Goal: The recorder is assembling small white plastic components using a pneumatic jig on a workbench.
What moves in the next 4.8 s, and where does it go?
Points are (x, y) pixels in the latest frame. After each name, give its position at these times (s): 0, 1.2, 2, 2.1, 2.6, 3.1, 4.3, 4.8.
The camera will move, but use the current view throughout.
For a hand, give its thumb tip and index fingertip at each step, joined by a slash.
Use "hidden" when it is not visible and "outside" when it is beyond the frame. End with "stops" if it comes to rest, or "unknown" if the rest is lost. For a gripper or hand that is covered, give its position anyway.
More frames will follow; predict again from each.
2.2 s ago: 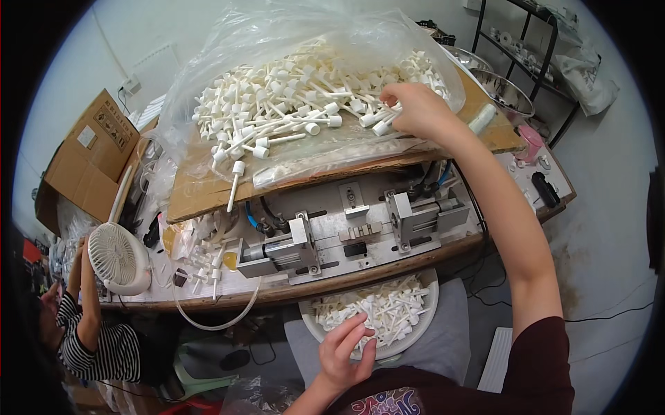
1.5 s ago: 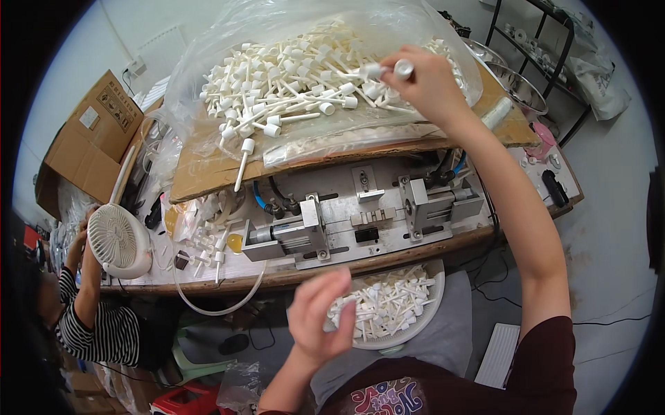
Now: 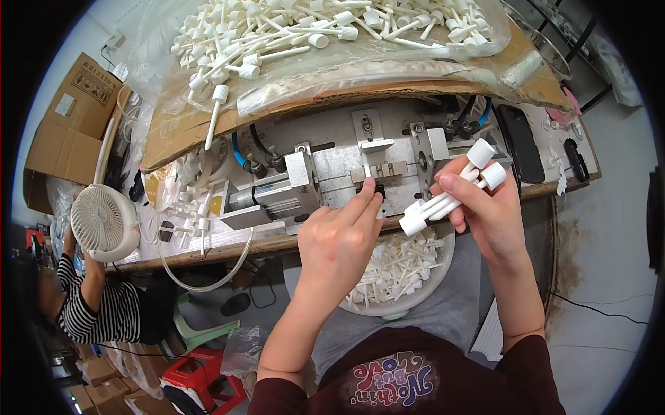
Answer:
bunch of white plastic applicator caps: (453, 191) (472, 204) (442, 211) (443, 208) (419, 192) (368, 184) hidden hidden
white plastic cap with stem: hidden hidden (372, 194) (370, 182) (369, 179) hidden hidden hidden
white plastic cap with stem: hidden hidden hidden hidden hidden hidden (365, 305) (390, 347)
left hand: (373, 221)/(378, 198) (379, 218)/(375, 200) (375, 226)/(378, 207) (375, 221)/(377, 204) (376, 216)/(376, 197) (401, 302)/(398, 285) (360, 327)/(364, 310) (380, 361)/(387, 346)
right hand: (444, 178)/(438, 174) (447, 196)/(448, 174) (419, 211)/(420, 185) (415, 224)/(428, 180) (415, 233)/(419, 206) (383, 218)/(379, 201) (363, 285)/(358, 284) (406, 254)/(399, 258)

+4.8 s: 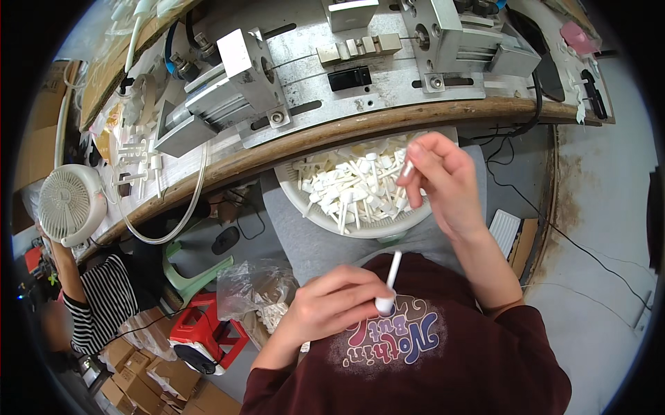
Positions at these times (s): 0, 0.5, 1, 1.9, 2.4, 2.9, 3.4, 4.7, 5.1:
white plastic cap with stem: (390, 284) (387, 247) (393, 223) (349, 63) (347, 56) hidden hidden hidden hidden
white plastic cap with stem: hidden hidden hidden outside outside (349, 72) (345, 59) hidden hidden
white plastic cap with stem: (135, 36) (135, 36) (135, 36) (135, 36) (135, 36) (152, 17) (129, 27) (350, 63) (349, 60)
left hand: (378, 302)/(386, 284) (371, 285)/(378, 268) (375, 262)/(388, 242) (357, 118)/(358, 91) (366, 118)/(361, 88) (148, 13)/(141, 7) (167, 42)/(140, 5) (366, 126)/(365, 98) (366, 120)/(362, 92)
right hand: (405, 162)/(396, 168) (397, 191)/(383, 206) (399, 182)/(379, 175) outside outside (382, 118)/(377, 102) (357, 105)/(358, 81) outside unknown

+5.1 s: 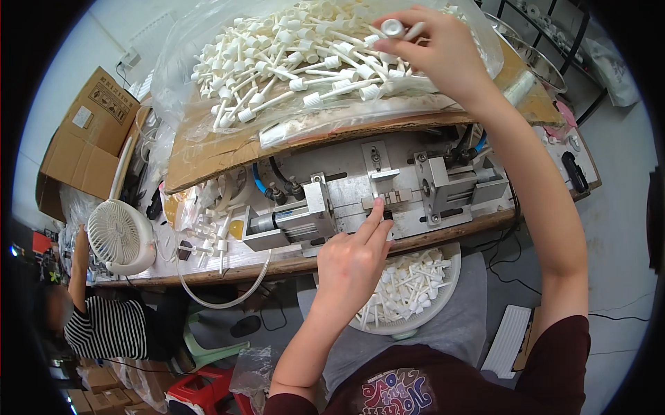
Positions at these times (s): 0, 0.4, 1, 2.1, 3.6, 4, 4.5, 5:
bunch of white plastic applicator caps: (397, 31) (398, 212) (417, 232) (376, 218) hidden hidden hidden hidden
bunch of white plastic applicator caps: hidden hidden hidden hidden (459, 133) (487, 208) (495, 246) (488, 246)
white plastic cap with stem: hidden hidden hidden hidden (391, 165) (404, 172) (417, 178) (377, 216)
left hand: (387, 245)/(385, 226) (404, 255)/(377, 214) (393, 259)/(391, 236) (387, 257)/(382, 233) (363, 189)/(367, 168) (398, 170)/(407, 163) (400, 170)/(406, 159) (378, 251)/(381, 231)
right hand: (379, 47)/(378, 30) (403, 244)/(386, 208) (420, 235)/(422, 230) (355, 105)/(351, 83) (435, 128)/(427, 119) (464, 205)/(464, 190) (473, 246)/(476, 232) (461, 247)/(466, 231)

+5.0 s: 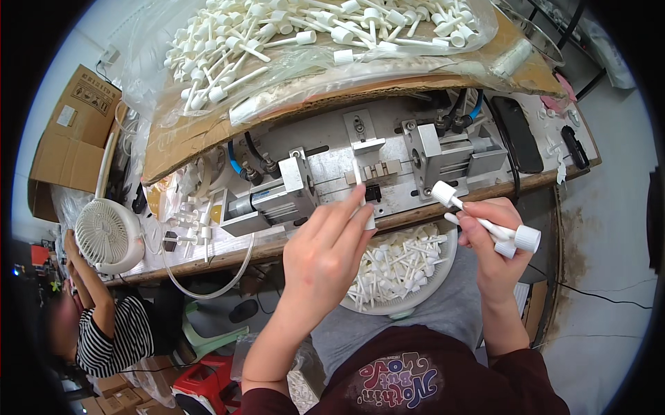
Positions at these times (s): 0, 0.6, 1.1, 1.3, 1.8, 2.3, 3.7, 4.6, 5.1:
bunch of white plastic applicator caps: (488, 223) (456, 216) (450, 205) (449, 206) (459, 237) (424, 215) (365, 190) (363, 212) hidden
white plastic cap with stem: hidden hidden (391, 219) (364, 201) (363, 181) (368, 203) hidden hidden hidden
white plastic cap with stem: (357, 56) (357, 56) (357, 56) (357, 56) (357, 56) (357, 56) (357, 56) (356, 55) (311, 88)
left hand: (367, 230)/(368, 208) (372, 224)/(372, 201) (381, 257)/(382, 233) (369, 237)/(367, 218) (369, 221)/(367, 208) (400, 268)/(399, 236) (384, 289)/(382, 265) (351, 56)/(352, 43) (323, 105)/(322, 90)
right hand: (458, 224)/(464, 207) (448, 212)/(442, 214) (424, 204)/(413, 198) (421, 210)/(414, 198) (436, 226)/(431, 207) (417, 230)/(405, 191) (380, 229)/(376, 212) (385, 198)/(394, 180) (342, 45)/(385, 34)

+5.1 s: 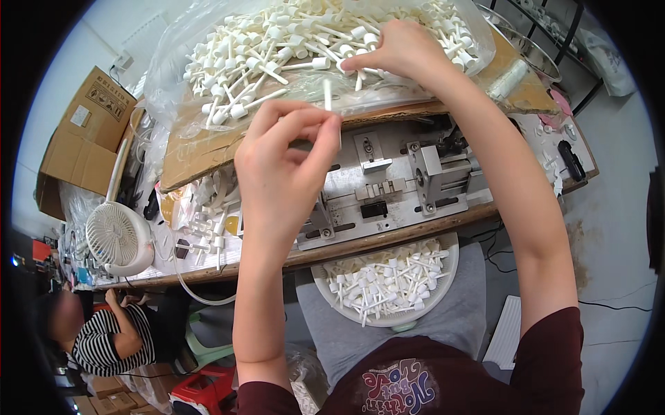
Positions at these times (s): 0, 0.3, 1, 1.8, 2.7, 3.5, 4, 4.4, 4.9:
white plastic cap with stem: (329, 112) (358, 183) (376, 208) (373, 198) hidden hidden hidden hidden hidden
bunch of white plastic applicator caps: hidden hidden (370, 50) (403, 33) (445, 168) (393, 209) (371, 195) (373, 203) hidden
white plastic cap with stem: hidden hidden hidden hidden hidden hidden (366, 72) (307, 128) (390, 215)
left hand: (340, 127)/(339, 114) (363, 222)/(363, 190) (381, 240)/(382, 220) (378, 233)/(379, 216) (381, 240)/(382, 220) (361, 120)/(350, 99) (366, 79)/(349, 59) (319, 170)/(311, 133) (390, 256)/(394, 233)
right hand: (354, 70)/(393, 59) (383, 69)/(388, 62) (386, 70)/(381, 52) (398, 54)/(393, 42) (434, 202)/(433, 160) (407, 242)/(403, 225) (389, 234)/(388, 226) (378, 200)/(381, 173) (310, 37)/(315, 22)

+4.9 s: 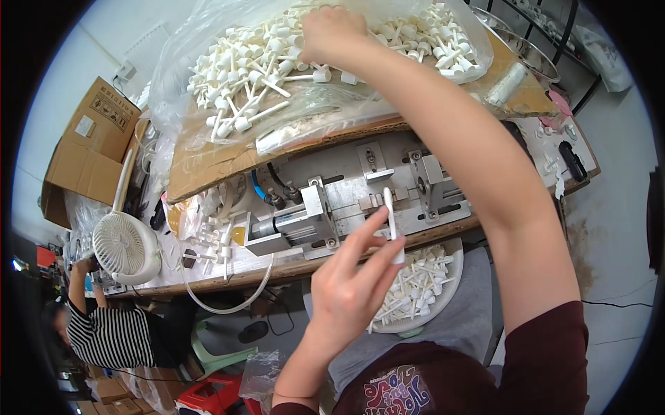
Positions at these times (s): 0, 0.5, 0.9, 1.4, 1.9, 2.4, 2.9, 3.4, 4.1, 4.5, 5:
white plastic cap with stem: (393, 224) (386, 228) (380, 210) (375, 208) (376, 210) (374, 205) hidden hidden hidden hidden hidden
bunch of white plastic applicator caps: hidden (323, 63) (335, 75) (358, 57) (405, 64) (431, 220) (447, 250) (445, 258) (452, 243) (450, 237) (420, 242)
white plastic cap with stem: hidden hidden hidden hidden hidden hidden (378, 225) (376, 209) hidden hidden hidden
white plastic cap with stem: hidden hidden hidden hidden hidden hidden hidden hidden (379, 222) (376, 208) (379, 217)
left hand: (393, 264)/(398, 242) (391, 263)/(392, 243) (387, 248)/(386, 229) (386, 246)/(387, 227) (384, 246)/(386, 227) (387, 243)/(384, 218) (391, 252)/(382, 227) (384, 243)/(382, 222) (382, 253)/(384, 229) (382, 244)/(384, 226) (417, 282)/(417, 255)
right hand: (310, 49)/(315, 34) (346, 77)/(346, 61) (364, 76)/(356, 63) (377, 59)/(371, 49) (395, 78)/(388, 59) (418, 218)/(403, 191) (417, 243)/(415, 220) (425, 245)/(429, 223) (428, 227)/(435, 210) (433, 231)/(443, 218) (422, 253)/(415, 226)

